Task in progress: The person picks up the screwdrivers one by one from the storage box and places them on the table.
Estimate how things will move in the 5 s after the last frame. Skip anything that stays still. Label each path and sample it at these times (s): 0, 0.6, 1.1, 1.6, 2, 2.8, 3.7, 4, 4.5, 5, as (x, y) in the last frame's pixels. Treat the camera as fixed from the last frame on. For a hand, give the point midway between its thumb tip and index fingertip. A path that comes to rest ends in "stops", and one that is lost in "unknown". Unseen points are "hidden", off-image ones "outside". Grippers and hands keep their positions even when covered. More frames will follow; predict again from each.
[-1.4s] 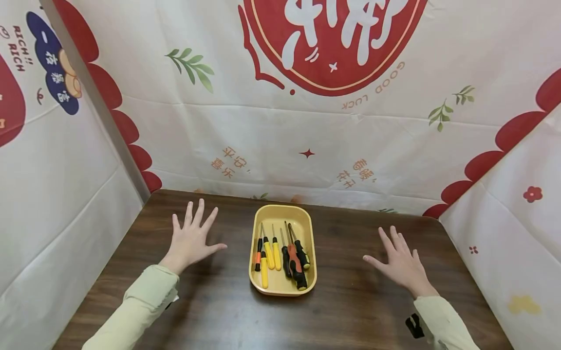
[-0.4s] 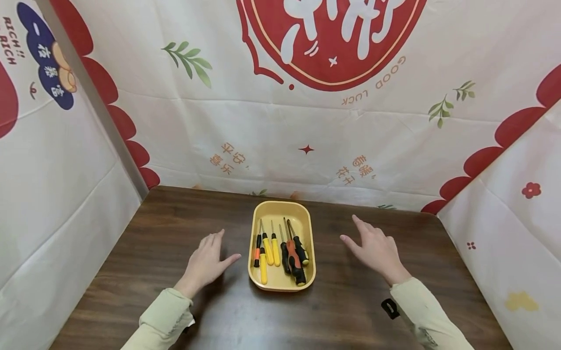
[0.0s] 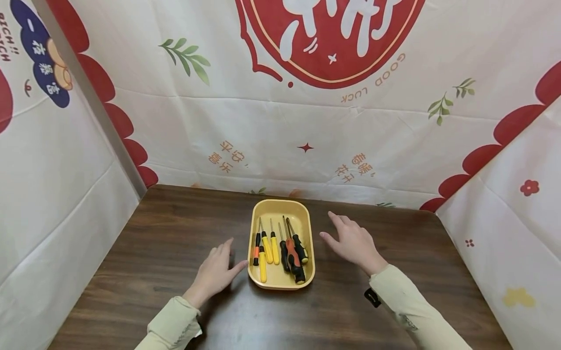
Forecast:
left hand: (249, 250) (257, 253) (260, 255) (261, 251) (261, 240) stops
right hand: (335, 223) (317, 224) (302, 229) (297, 235) (294, 239) (292, 247) (295, 257) stops

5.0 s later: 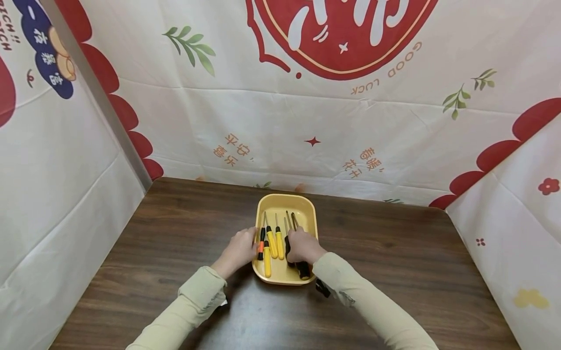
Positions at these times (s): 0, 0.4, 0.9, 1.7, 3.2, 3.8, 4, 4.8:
orange and black screwdriver: (294, 240) (293, 239) (296, 236) (306, 235) (332, 238) (331, 240) (331, 241) (329, 244)
right hand: (300, 250) (301, 248) (303, 246) (311, 242) (337, 241) (337, 243) (337, 245) (334, 249)

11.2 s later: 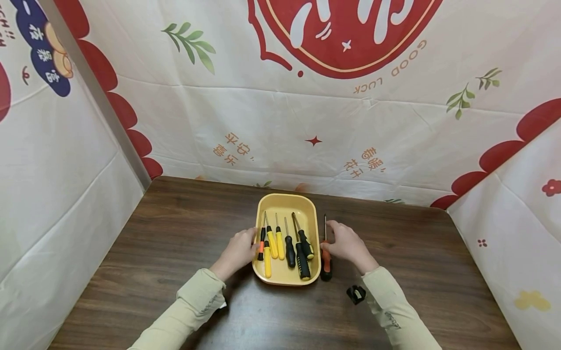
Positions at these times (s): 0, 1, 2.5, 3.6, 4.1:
right hand: (332, 233) (313, 228) (307, 243) (308, 237) (308, 238)

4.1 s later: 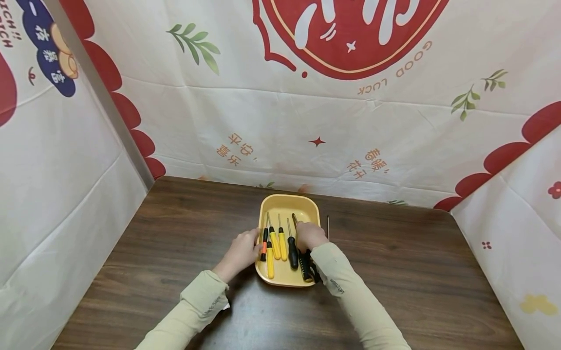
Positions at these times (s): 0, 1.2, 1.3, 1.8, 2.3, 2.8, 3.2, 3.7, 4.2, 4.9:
black screwdriver with yellow end: (304, 237) (306, 238) (306, 238) (306, 236) (308, 234) (316, 234) (325, 235) (337, 235) (351, 238) (354, 245)
right hand: (311, 239) (312, 243) (312, 243) (313, 242) (315, 239) (322, 239) (330, 239) (342, 237) (357, 241) (361, 248)

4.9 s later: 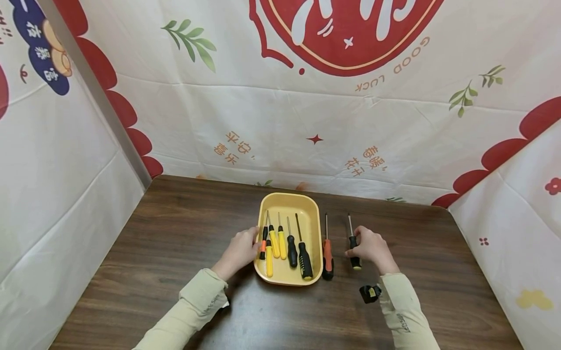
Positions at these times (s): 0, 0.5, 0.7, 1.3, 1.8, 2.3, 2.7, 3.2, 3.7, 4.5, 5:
right hand: (359, 245) (360, 249) (359, 250) (358, 252) (358, 253) (357, 254) (356, 255) (356, 254) (356, 252) (356, 247) (351, 236)

